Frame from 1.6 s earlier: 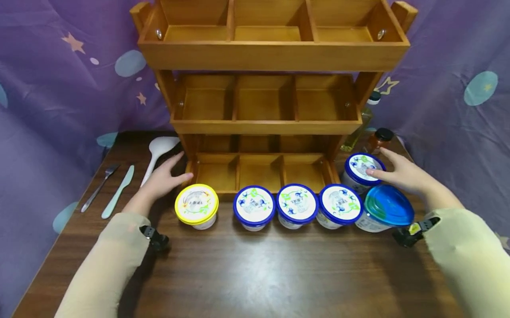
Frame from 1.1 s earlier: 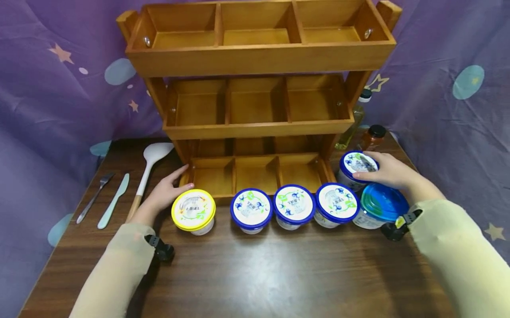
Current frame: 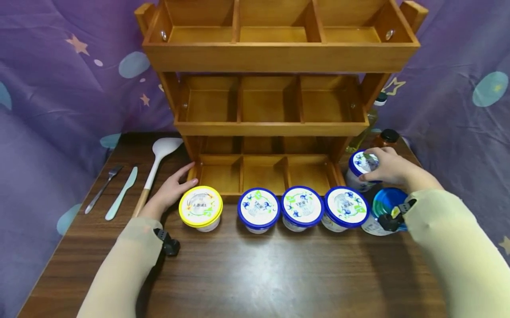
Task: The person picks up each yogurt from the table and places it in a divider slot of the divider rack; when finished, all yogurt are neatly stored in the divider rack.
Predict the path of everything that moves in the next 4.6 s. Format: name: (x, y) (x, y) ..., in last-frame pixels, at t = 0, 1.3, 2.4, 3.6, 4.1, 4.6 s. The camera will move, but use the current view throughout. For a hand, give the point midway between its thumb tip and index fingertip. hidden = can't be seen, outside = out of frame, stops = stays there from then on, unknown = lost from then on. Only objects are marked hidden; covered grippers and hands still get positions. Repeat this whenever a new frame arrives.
round blue-rimmed yogurt cup: (364, 169) (327, 163) (319, 168) (315, 168) stops
right hand: (365, 164) (330, 162) (325, 170) (359, 173) (384, 187) (385, 187)

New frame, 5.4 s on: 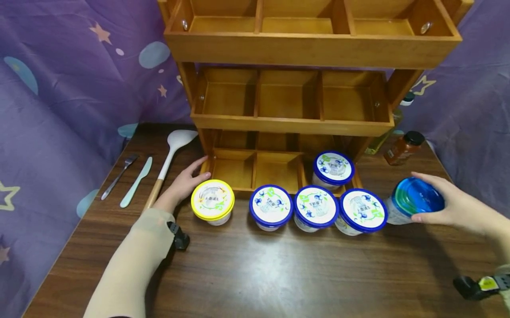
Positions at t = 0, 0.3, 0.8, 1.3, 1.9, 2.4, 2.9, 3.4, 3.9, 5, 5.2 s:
yogurt cup with triangular teal lid: (414, 201) (416, 188) (417, 174) (391, 167) (338, 167) (315, 165) (294, 166) (287, 167) (285, 166) stops
right hand: (413, 192) (417, 181) (419, 168) (392, 172) (344, 172) (319, 168) (298, 170) (291, 167) (291, 165) stops

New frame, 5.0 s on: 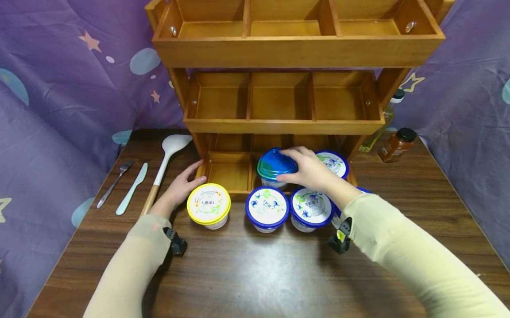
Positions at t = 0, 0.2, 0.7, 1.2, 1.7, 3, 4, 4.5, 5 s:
round blue-rimmed yogurt cup: (345, 216) (345, 216) (345, 216) (345, 216) (345, 216) (357, 207) (366, 185) (346, 171) (307, 164)
right hand: (286, 165) (288, 164) (305, 167) (335, 175) (354, 187) (359, 208) (369, 185) (347, 173) (309, 166)

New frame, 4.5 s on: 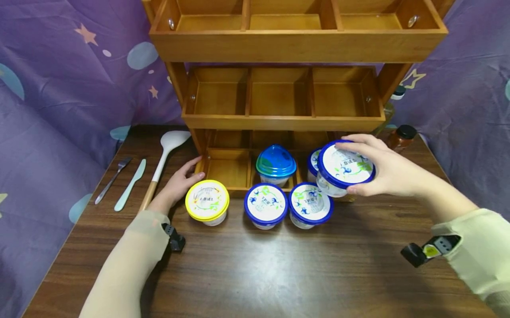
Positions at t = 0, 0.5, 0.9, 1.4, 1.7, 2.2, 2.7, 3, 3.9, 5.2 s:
round blue-rimmed yogurt cup: (346, 167) (306, 160) (274, 160) (244, 160) (234, 159) (229, 159) (227, 163) stops
right hand: (346, 170) (308, 163) (277, 164) (249, 164) (239, 161) (234, 162) (232, 166) (231, 170) (233, 169) (251, 170)

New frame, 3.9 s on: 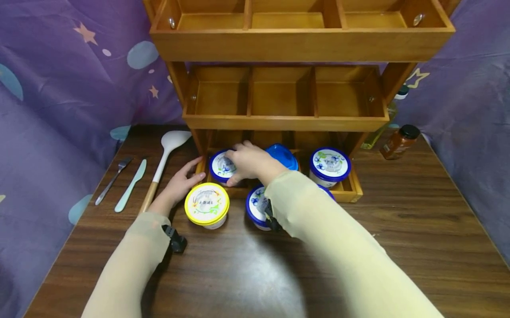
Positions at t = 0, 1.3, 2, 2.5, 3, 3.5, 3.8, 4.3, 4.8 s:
round blue-rimmed yogurt cup: (327, 193) (327, 193) (327, 193) (327, 193) (327, 193) (313, 207) (318, 203) (334, 185) (349, 156)
right hand: (234, 170) (253, 171) (298, 179) (322, 196) (321, 210) (319, 209) (325, 206) (342, 189) (357, 164)

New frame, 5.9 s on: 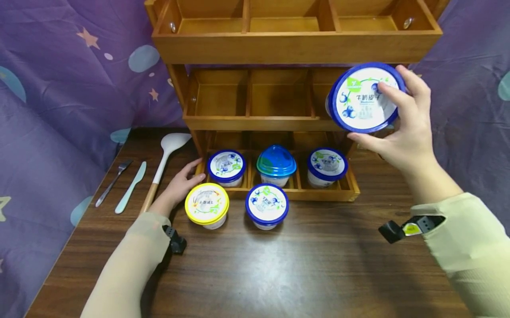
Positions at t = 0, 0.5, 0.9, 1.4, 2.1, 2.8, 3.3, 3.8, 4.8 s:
round blue-rimmed yogurt cup: (366, 98) (359, 96) (351, 94) (346, 92) stops
right hand: (371, 113) (361, 110) (354, 108) (350, 102) (356, 95) (363, 102) (353, 127) (338, 137) (283, 199)

